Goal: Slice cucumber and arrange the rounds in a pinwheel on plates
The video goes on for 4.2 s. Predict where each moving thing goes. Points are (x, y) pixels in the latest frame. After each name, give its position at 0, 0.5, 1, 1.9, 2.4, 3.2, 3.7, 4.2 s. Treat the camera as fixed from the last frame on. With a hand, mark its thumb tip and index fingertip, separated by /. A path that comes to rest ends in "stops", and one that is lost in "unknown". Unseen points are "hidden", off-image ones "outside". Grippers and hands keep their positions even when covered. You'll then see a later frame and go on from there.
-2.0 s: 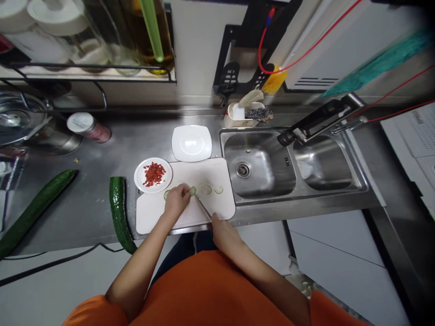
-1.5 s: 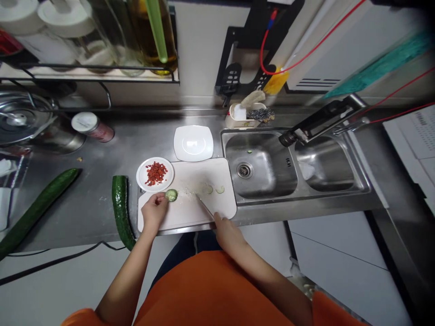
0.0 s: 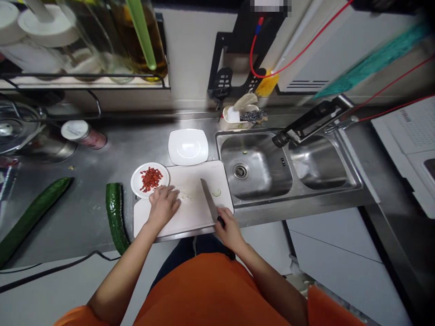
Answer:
black-handled cleaver: (211, 203) (223, 187) stops
white square plate: (188, 147) (188, 147) (188, 147) (189, 150) (196, 186) stops
left hand: (177, 200)/(179, 193) (177, 197)/(179, 191) (175, 179)/(176, 172) (173, 161)/(169, 162) (176, 199)/(172, 195) (167, 204)/(163, 197) (160, 206)/(160, 201) (159, 205)/(160, 200)
right hand: (219, 221)/(213, 207) (227, 213)/(223, 196) (223, 205)/(219, 192) (213, 161)/(209, 159) (220, 197)/(216, 193) (219, 199)/(217, 190) (208, 208)/(206, 197) (193, 207)/(190, 197)

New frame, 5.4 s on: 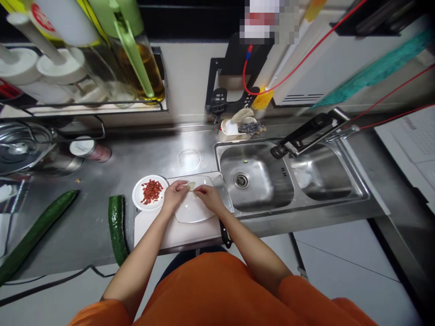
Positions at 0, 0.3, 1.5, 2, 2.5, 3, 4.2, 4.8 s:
thin cucumber slice: hidden hidden hidden hidden hidden hidden (181, 205) (193, 191)
left hand: (189, 187)/(187, 183) (189, 184)/(189, 183) (188, 187)/(192, 186) (190, 186)/(192, 186) (189, 186)/(191, 185) (157, 215)/(154, 210) (180, 206)/(177, 206) (191, 195)/(189, 190)
right hand: (195, 191)/(194, 192) (197, 188)/(195, 188) (197, 197)/(193, 191) (197, 196)/(193, 190) (196, 197)/(193, 190) (200, 202)/(197, 197) (185, 203)/(182, 201) (198, 191)/(195, 191)

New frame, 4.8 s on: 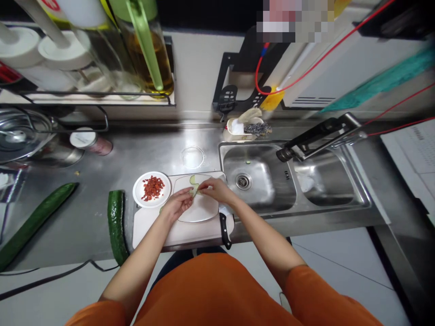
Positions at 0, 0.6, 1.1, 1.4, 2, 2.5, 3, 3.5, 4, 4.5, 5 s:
thin cucumber slice: hidden hidden hidden hidden hidden hidden hidden hidden (180, 210) (197, 203) (207, 196)
left hand: (193, 194)/(192, 189) (190, 188)/(189, 184) (190, 187)/(190, 184) (190, 187)/(190, 185) (191, 187)/(191, 187) (163, 206)/(162, 204) (161, 216)/(161, 211) (162, 213)/(160, 212) (180, 209)/(175, 208) (194, 200)/(198, 200) (203, 198)/(201, 198)
right hand: (201, 190)/(198, 191) (200, 178)/(197, 179) (199, 178)/(198, 180) (198, 178)/(198, 179) (198, 178)/(199, 180) (206, 191)/(205, 193) (199, 208)/(199, 211) (196, 210)/(196, 212) (184, 206)/(182, 202) (200, 202)/(199, 202) (214, 191)/(213, 191)

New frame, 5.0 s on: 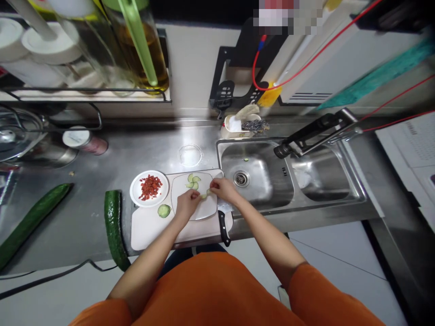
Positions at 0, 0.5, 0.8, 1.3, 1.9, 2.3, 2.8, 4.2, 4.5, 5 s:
thin cucumber slice: hidden hidden hidden hidden hidden hidden hidden (188, 207) (200, 209) (206, 199)
left hand: (202, 196)/(199, 196) (201, 196)/(201, 195) (203, 197)/(204, 195) (202, 198)/(204, 196) (193, 202)/(194, 198) (159, 214)/(156, 208) (160, 213)/(158, 213) (185, 209)/(185, 207) (195, 205)/(197, 205) (203, 199)/(202, 196)
right hand: (213, 189)/(211, 189) (214, 188)/(213, 188) (218, 192)/(216, 191) (214, 202)/(210, 194) (214, 203)/(210, 195) (206, 211)/(202, 204) (201, 215)/(198, 208) (193, 208)/(189, 209) (203, 210)/(199, 211) (213, 202)/(210, 201)

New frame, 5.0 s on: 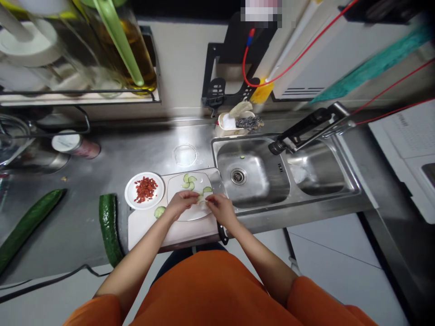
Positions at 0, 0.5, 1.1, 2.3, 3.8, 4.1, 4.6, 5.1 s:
thin cucumber slice: (202, 198) (204, 193) stops
left hand: (199, 199)/(199, 195) (197, 190)/(200, 187) (199, 189)/(201, 188) (202, 191)/(201, 196) (199, 192)/(197, 196) (199, 195)/(198, 197) (199, 198)/(199, 199) (195, 201)/(196, 199)

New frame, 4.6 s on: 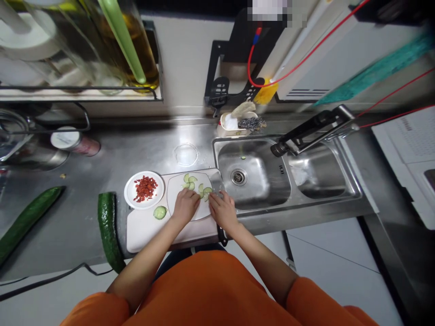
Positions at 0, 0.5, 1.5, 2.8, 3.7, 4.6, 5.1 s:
thin cucumber slice: hidden hidden hidden (162, 210) (182, 213) (189, 211) (189, 211)
left hand: (199, 199)/(199, 200) (195, 201)/(196, 199) (155, 215)/(154, 209) (156, 212)/(156, 211) (180, 206)/(182, 211) (183, 206)/(185, 207) (184, 205)/(186, 203)
right hand: (211, 203)/(208, 196) (210, 204)/(207, 197) (199, 209)/(197, 202) (169, 210)/(166, 206) (187, 213)/(184, 213) (195, 210)/(194, 211) (196, 220)/(191, 216)

